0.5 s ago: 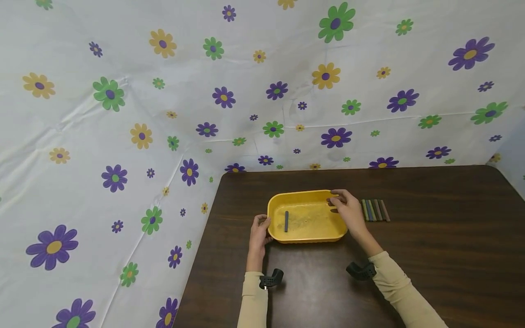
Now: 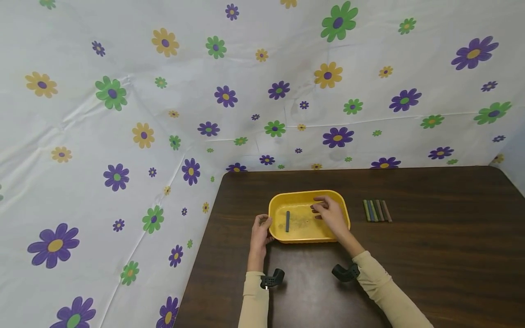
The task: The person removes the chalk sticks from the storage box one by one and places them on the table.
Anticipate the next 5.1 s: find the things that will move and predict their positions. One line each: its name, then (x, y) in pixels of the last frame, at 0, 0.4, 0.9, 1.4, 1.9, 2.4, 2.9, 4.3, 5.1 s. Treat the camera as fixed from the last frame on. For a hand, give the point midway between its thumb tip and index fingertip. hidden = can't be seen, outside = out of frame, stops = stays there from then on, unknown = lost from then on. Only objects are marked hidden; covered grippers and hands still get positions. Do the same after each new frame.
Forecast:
blue chalk stick: (288, 221) (288, 221) (288, 221) (288, 221) (278, 222) (276, 222) (275, 222) (290, 212) (320, 198)
right hand: (315, 203) (305, 208) (298, 212) (289, 215) (279, 219) (276, 219) (275, 219) (289, 209) (321, 195)

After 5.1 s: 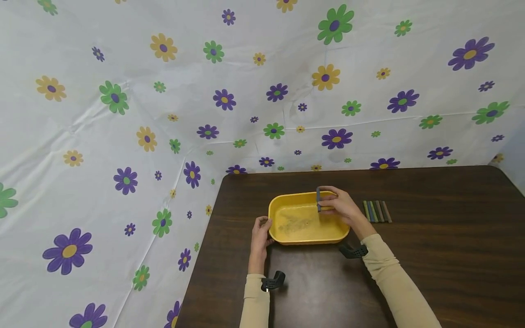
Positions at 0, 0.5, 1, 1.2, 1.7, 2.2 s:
blue chalk stick: (319, 200) (342, 196) (364, 197) (371, 199) (389, 204) (395, 209)
right hand: (320, 196) (345, 192) (367, 193) (375, 194) (394, 199) (398, 206)

